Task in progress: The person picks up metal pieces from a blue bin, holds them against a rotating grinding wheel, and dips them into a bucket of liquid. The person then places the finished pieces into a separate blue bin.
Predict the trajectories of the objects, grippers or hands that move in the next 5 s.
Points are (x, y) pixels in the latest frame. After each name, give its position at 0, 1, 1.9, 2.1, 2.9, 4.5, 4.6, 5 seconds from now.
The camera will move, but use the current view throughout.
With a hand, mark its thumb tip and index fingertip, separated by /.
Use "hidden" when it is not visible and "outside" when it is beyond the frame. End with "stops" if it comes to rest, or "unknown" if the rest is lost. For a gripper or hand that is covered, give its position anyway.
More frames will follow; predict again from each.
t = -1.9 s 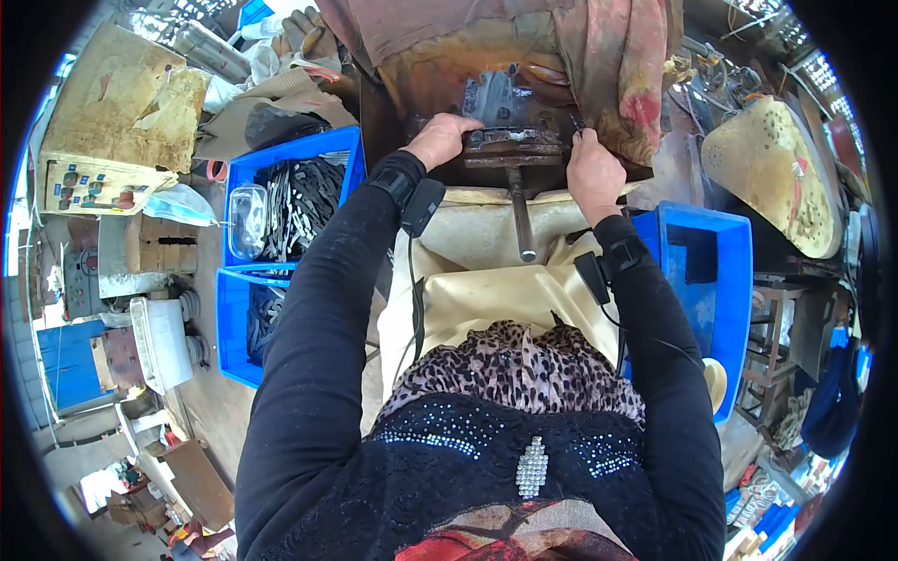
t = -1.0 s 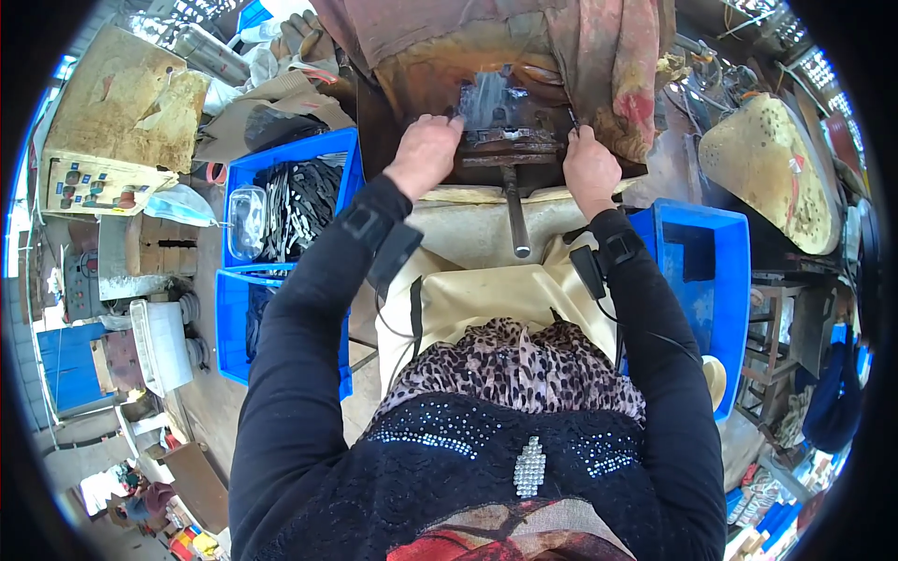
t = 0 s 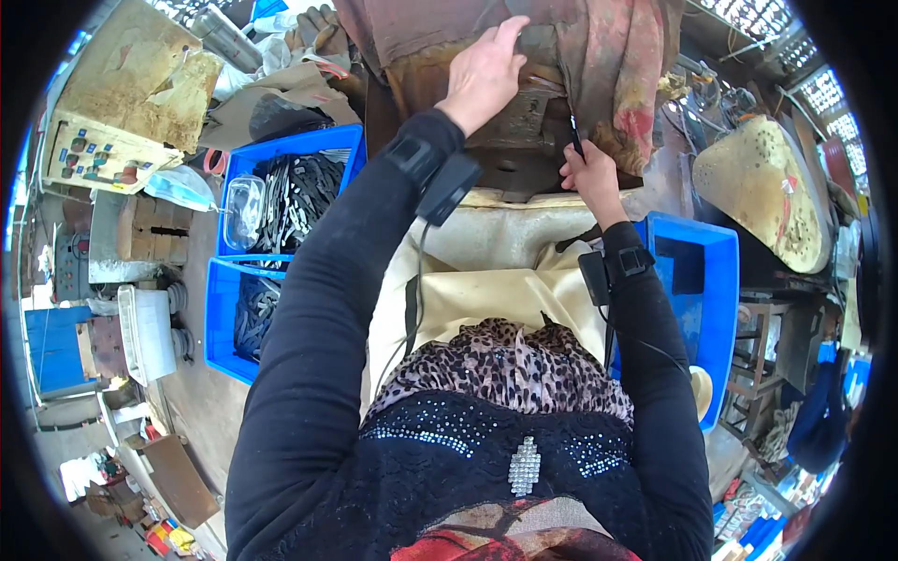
slim dark metal tool: (575, 137) (581, 134) (588, 130) (588, 130) (587, 130) (586, 132) (587, 130) (597, 136)
single flat steel blade: hidden hidden hidden (285, 301) (239, 306) hidden hidden hidden
left hand: (522, 58)/(525, 24) (393, 136)/(398, 131) (294, 310)/(296, 296) (285, 309)/(282, 304) (248, 313)/(255, 318) (300, 210)/(291, 186) (299, 210)/(292, 187) (301, 210)/(300, 203)
right hand: (567, 151)/(566, 155) (577, 149)/(581, 158) (584, 146)/(590, 149) (584, 145)/(590, 149) (583, 143)/(589, 148) (587, 149)/(594, 153) (587, 148)/(593, 153) (593, 151)/(601, 162)

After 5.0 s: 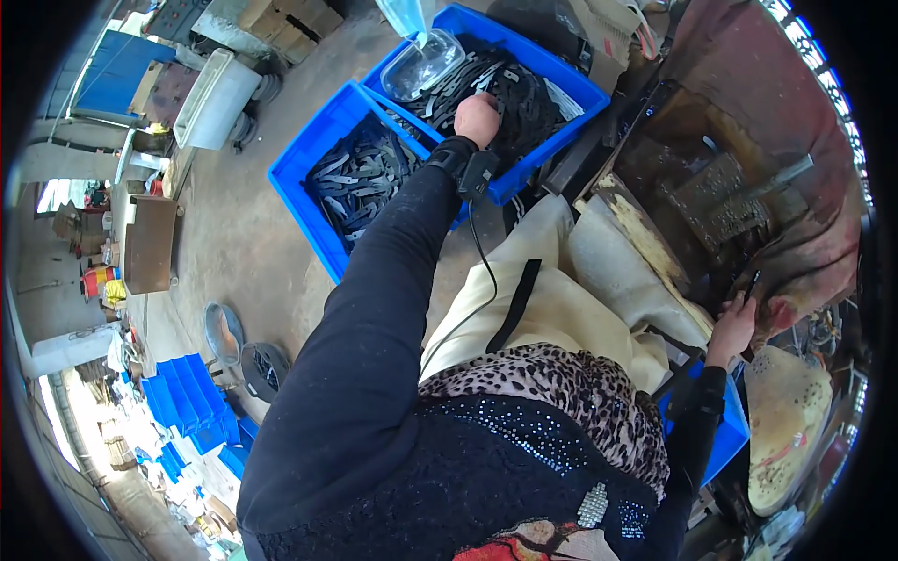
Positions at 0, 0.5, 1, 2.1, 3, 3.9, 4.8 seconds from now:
slim dark metal tool: (751, 286) (756, 295) (751, 291) (738, 259) stops
left hand: (492, 112)/(494, 105) (509, 150)/(505, 145) (499, 136)/(497, 135) (680, 173)/(686, 162) (671, 170)/(682, 157) (677, 178)/(684, 167) (673, 171)/(679, 160)
right hand: (741, 294)/(736, 304) (744, 300)/(741, 307) (741, 298)/(739, 305) (729, 277)/(727, 283) (728, 276)/(727, 282) stops

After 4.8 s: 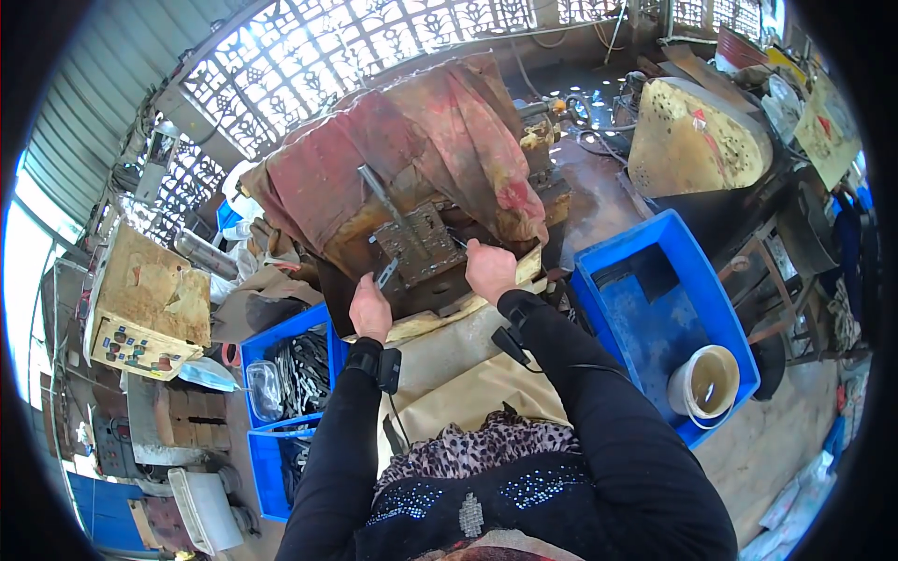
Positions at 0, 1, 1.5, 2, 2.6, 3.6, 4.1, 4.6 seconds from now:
slim dark metal tool: (459, 241) (461, 239) (459, 238) (455, 241) (458, 242) (471, 245) (458, 198) (364, 157)
small bunch of flat steel blades: (386, 272) (387, 271) (386, 270) (382, 272) (385, 275) (388, 278) (395, 289) (392, 281)
left hand: (375, 285)/(371, 275) (376, 282)/(373, 272) (374, 282)/(371, 272) (371, 283)/(367, 273) (374, 285)/(371, 275) (384, 295)/(385, 288) (384, 302)/(386, 296) (386, 300)/(384, 278)
right hand: (475, 257)/(476, 255) (474, 255)/(476, 254) (472, 256)/(474, 254) (468, 258)/(469, 256) (471, 260)/(472, 257) (480, 257)/(488, 256) (458, 213)/(471, 220) (363, 164)/(378, 160)

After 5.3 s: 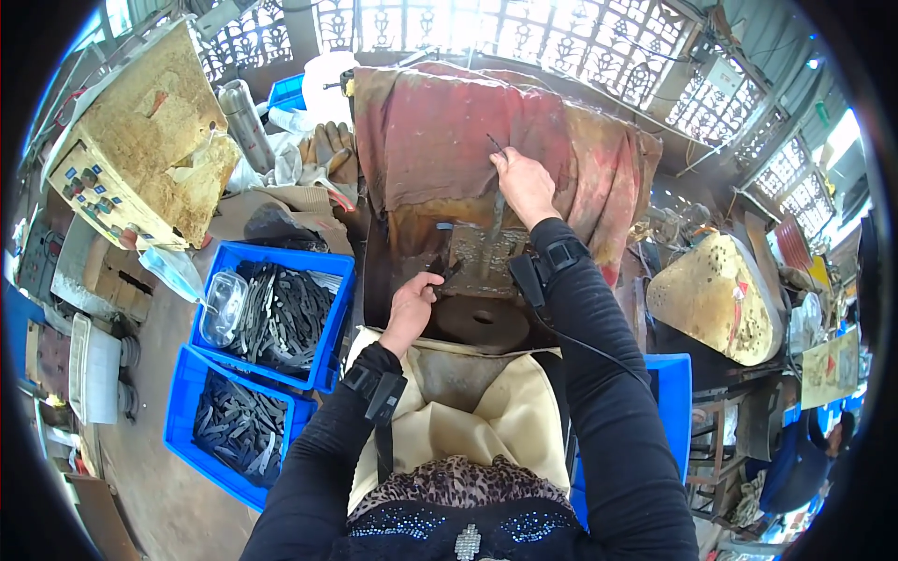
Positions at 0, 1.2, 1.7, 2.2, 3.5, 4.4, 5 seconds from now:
hinged metal clamp plate with lever handle: (487, 257) (504, 318) (509, 327) (509, 343) stops
slim dark metal tool: (497, 146) (491, 377) (482, 398) (567, 296) (548, 294) (541, 291) (552, 275)
small bunch of flat steel blades: (441, 272) (444, 267) (450, 271) (466, 241) (496, 319) (501, 310) (490, 301)
left hand: (430, 290)/(439, 283) (433, 284)/(434, 283) (436, 292)/(436, 292) (452, 268)/(447, 270) (479, 333)/(488, 322) (484, 336)/(490, 336) (457, 316)/(470, 307)
right hand: (493, 157)/(506, 159) (491, 384)/(495, 372) (483, 406)/(485, 397) (552, 311)/(545, 312) (532, 302)/(527, 303) (527, 298)/(518, 303) (533, 280)/(527, 286)

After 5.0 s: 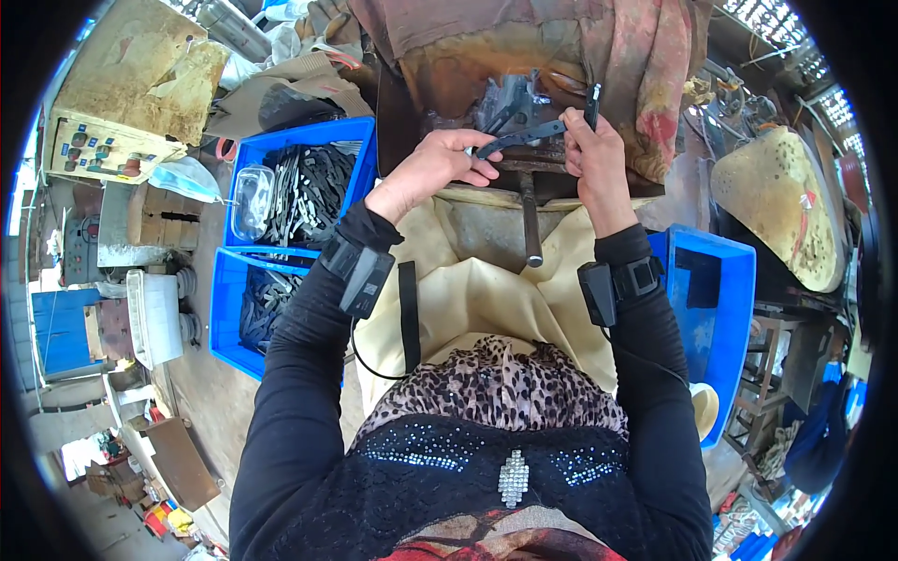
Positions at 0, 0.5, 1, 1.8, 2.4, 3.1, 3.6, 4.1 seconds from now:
hinged metal clamp plate with lever handle: (526, 161) (526, 161) (524, 150) (523, 154) (512, 109) (521, 100) stops
slim dark metal tool: (592, 107) (568, 191) (539, 271) (518, 272) (548, 45) outside (596, 115) (623, 199)
small bunch of flat steel blades: (519, 137) (496, 118) (481, 125) (477, 111) (429, 101) (431, 113) (432, 113) hidden
left hand: (480, 154)/(497, 146) (461, 126)/(468, 122) (466, 138)/(474, 131) (460, 135)/(469, 128) (441, 141)/(440, 116) (447, 144)/(442, 126) stops
right hand: (570, 111)/(563, 119) (551, 201)/(546, 188) (527, 277)/(522, 250) (529, 275)/(519, 251) (529, 50)/(543, 38) outside (578, 124)/(594, 122) (619, 224)/(638, 215)

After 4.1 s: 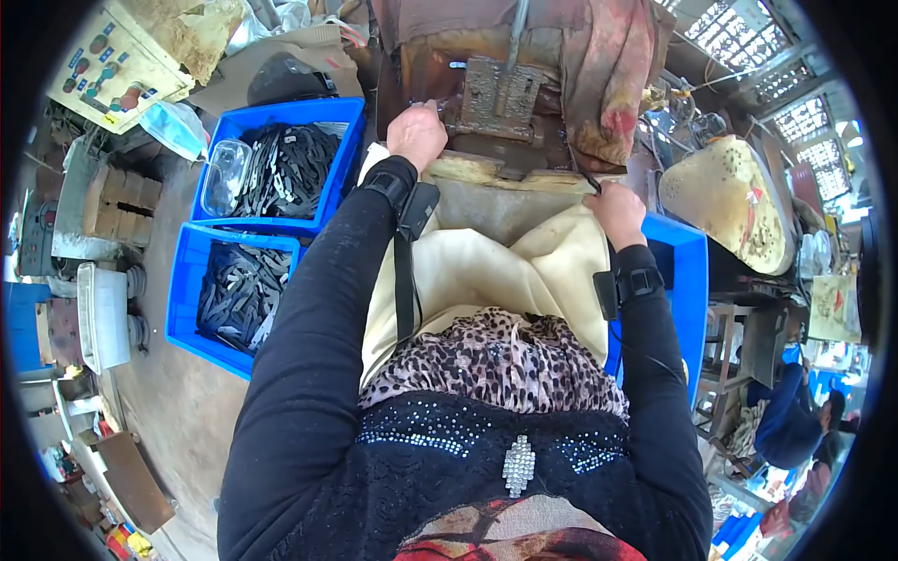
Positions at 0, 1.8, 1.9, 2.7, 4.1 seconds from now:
slim dark metal tool: (591, 181) (624, 195) (627, 195) (637, 203) (555, 135)
left hand: (436, 118)/(432, 111) (323, 143)/(323, 140) (326, 145)/(325, 145) (323, 155)/(320, 155) (459, 123)/(462, 101)
right hand: (587, 202)/(603, 195) (615, 194)/(621, 205) (617, 195)/(623, 206) (627, 203)/(632, 213) (550, 143)/(559, 145)

